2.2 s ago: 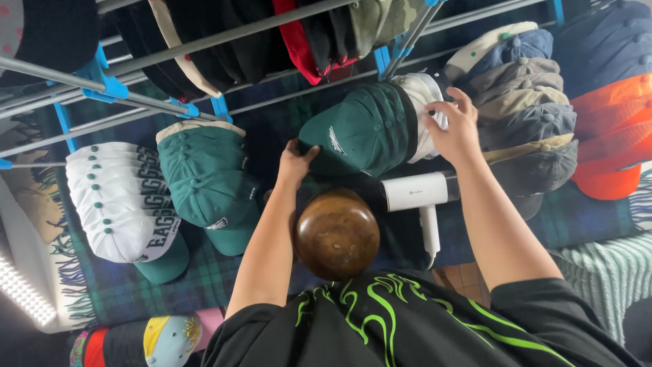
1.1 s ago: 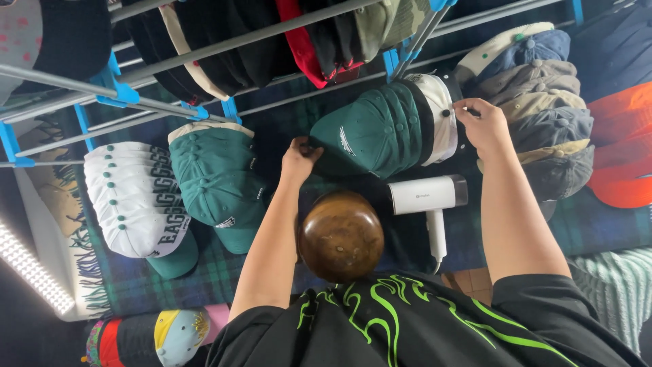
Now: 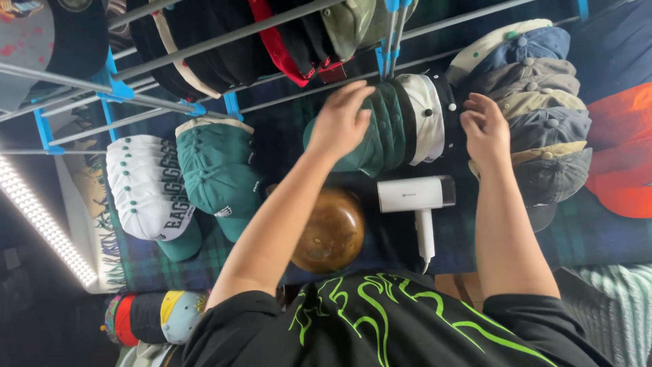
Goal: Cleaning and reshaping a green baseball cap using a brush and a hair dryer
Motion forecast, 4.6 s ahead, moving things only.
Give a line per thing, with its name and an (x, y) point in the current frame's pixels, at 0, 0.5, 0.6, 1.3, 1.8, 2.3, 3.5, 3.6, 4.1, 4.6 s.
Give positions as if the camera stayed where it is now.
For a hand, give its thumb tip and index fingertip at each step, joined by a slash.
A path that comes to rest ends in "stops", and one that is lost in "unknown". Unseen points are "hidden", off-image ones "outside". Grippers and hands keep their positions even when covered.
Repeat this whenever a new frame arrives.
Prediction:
green baseball cap with eagle logo: (228, 196) (228, 196) (228, 196) (228, 196) (217, 201) (277, 289) (335, 228) (336, 233) (336, 226) (324, 236)
left hand: (365, 111)/(371, 88) (315, 159)/(317, 145) (286, 176)/(287, 161) (224, 245)/(226, 242) (222, 255)/(221, 251) (252, 275)/(257, 266) (308, 185)/(312, 176) (320, 181)/(324, 179) (258, 190)/(270, 181) (298, 217)/(302, 205)
right hand: (466, 116)/(474, 94) (403, 150)/(400, 132) (398, 152)/(396, 133) (264, 229)/(277, 214) (251, 237)/(252, 235) (298, 278)/(294, 252) (375, 251)/(378, 234) (376, 261)/(378, 247) (383, 246)/(388, 233) (343, 219)/(340, 198)

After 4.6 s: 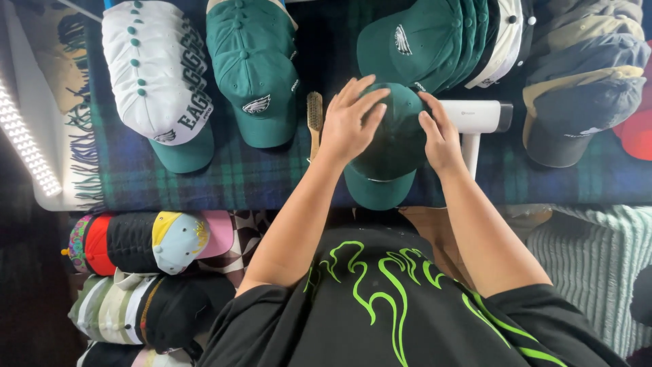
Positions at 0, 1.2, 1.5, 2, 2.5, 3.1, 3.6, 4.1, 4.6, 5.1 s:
green baseball cap with eagle logo: (387, 143) (387, 141) (387, 140) (384, 144) (384, 144) (384, 144) (397, 145) (399, 133) (390, 129) (403, 132)
wooden brush: (315, 120) (315, 120) (315, 120) (314, 123) (306, 119) (372, 129) (328, 163) (322, 194) (314, 146) (341, 181)
left hand: (382, 105)/(388, 92) (336, 129)/(348, 108) (343, 133)/(348, 107) (319, 142)/(308, 131) (319, 158)/(316, 162) (340, 193)/(334, 183) (356, 198)/(355, 191) (366, 201)/(358, 190) (368, 198)/(362, 192) (371, 199)/(365, 191)
right hand: (426, 115)/(422, 94) (430, 134)/(429, 106) (426, 135)/(429, 104) (458, 134)/(435, 122) (452, 201)/(440, 179) (415, 150)/(393, 112) (332, 125)/(321, 153) (324, 183)/(314, 185) (306, 122)/(297, 128) (321, 153)/(328, 153)

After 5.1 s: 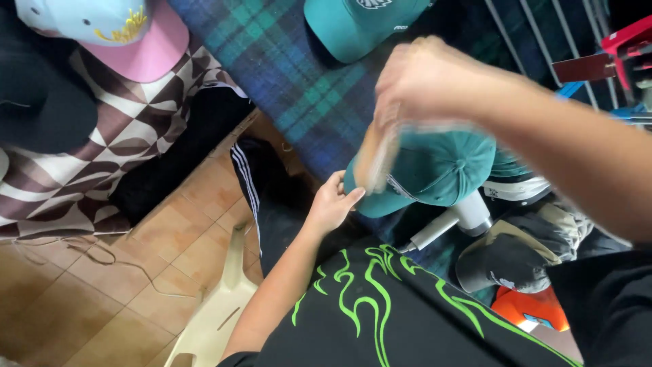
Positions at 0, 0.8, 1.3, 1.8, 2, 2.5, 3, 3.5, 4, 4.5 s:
green baseball cap with eagle logo: (430, 166) (430, 160) (426, 153) (424, 152) (418, 151) (421, 153) (418, 154) (418, 154) (418, 154) (412, 159)
wooden brush: (379, 151) (385, 135) (445, 58) (471, 83) (466, 72) (527, 81) (525, 191) (515, 153) (505, 173) (477, 133)
left hand: (363, 190)/(358, 178) (365, 185)/(358, 170) (363, 185)/(357, 171) (365, 182)/(356, 170) (360, 181)/(351, 169) (370, 183)/(357, 172) (374, 160)/(356, 126) (470, 164)/(490, 130) (454, 147)/(470, 118) (425, 177)/(429, 101)
right hand: (390, 109)/(397, 115) (416, 98)/(407, 103) (486, 43)/(475, 30) (497, 76)/(503, 72) (494, 75)/(498, 63) (555, 87)/(554, 80) (506, 210)/(504, 201) (500, 185)/(513, 171) (495, 200)/(503, 183) (479, 173)/(474, 181)

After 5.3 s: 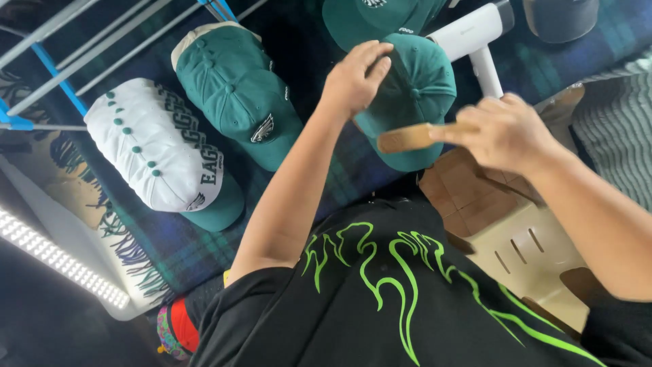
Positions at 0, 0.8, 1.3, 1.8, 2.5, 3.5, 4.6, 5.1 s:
green baseball cap with eagle logo: (410, 97) (407, 116) (407, 127) (401, 100) (444, 80) (445, 74) (462, 98) (451, 81)
wooden brush: (423, 136) (349, 63) (346, 93) (462, 146) (414, 101) (485, 12) hidden (480, 51)
left hand: (387, 63)/(390, 47) (396, 157)/(393, 153) (393, 156)/(394, 157) (386, 156)/(385, 158) (433, 134)/(436, 123) (476, 11)/(459, 3) (488, 41)/(478, 49) (471, 39)/(457, 52)
right hand: (461, 123)/(430, 129) (374, 53)/(384, 64) (378, 90)/(385, 88) (483, 158)/(478, 158) (412, 157)/(431, 122) (404, 122)/(407, 100) (412, 96)/(407, 93) (424, 87)/(414, 74)

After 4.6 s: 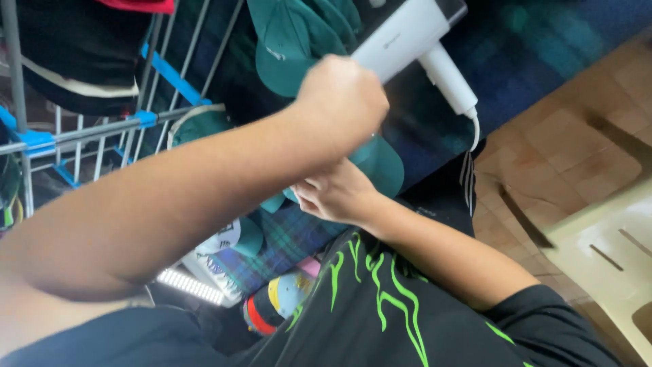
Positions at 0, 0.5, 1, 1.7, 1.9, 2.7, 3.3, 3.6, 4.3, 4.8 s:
green baseball cap with eagle logo: (369, 165) (338, 161) (323, 144) (300, 165) (312, 156) (327, 157) (314, 164) (314, 164) (323, 174) (318, 192)
wooden brush: hidden (359, 121) (297, 86) (268, 105) (232, 117) (279, 126) (250, 152) (226, 164) (344, 228) (306, 201)
left hand: (370, 103)/(365, 113) (326, 127)/(339, 124) (276, 96)/(283, 81) (251, 143)/(255, 116) (246, 154)/(248, 133) (273, 177)/(269, 163) (263, 185)/(252, 174) (243, 181)/(232, 164) (370, 254)/(357, 239) (330, 213)/(317, 201)
right hand: (297, 190)/(296, 184) (295, 189)/(284, 176) (292, 189)/(284, 180) (310, 197)/(305, 177) (320, 196)/(360, 135) (326, 189)/(363, 126) (327, 188)/(320, 149) (355, 165)/(330, 145) (275, 167)/(260, 156) (274, 191)/(260, 180)

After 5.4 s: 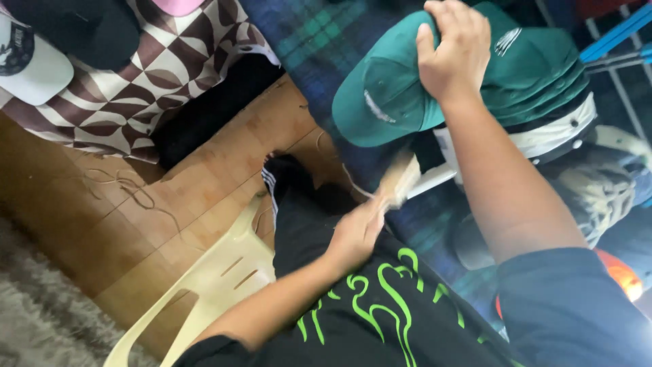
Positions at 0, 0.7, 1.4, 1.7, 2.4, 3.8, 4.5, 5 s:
wooden brush: (395, 183) (353, 150) (394, 157) (302, 135) (337, 73) (352, 149) (418, 145) (347, 147)
left hand: (381, 218)/(383, 193) (331, 173)/(331, 179) (368, 176)/(372, 171) (300, 169)/(289, 149) (334, 110)/(324, 91) (346, 180)/(336, 161) (387, 170)/(394, 167) (320, 173)/(328, 169)
right hand: (423, 27)/(427, 6) (426, 25)/(434, 27) (428, 32)/(435, 17) (429, 33)/(433, 11) stops

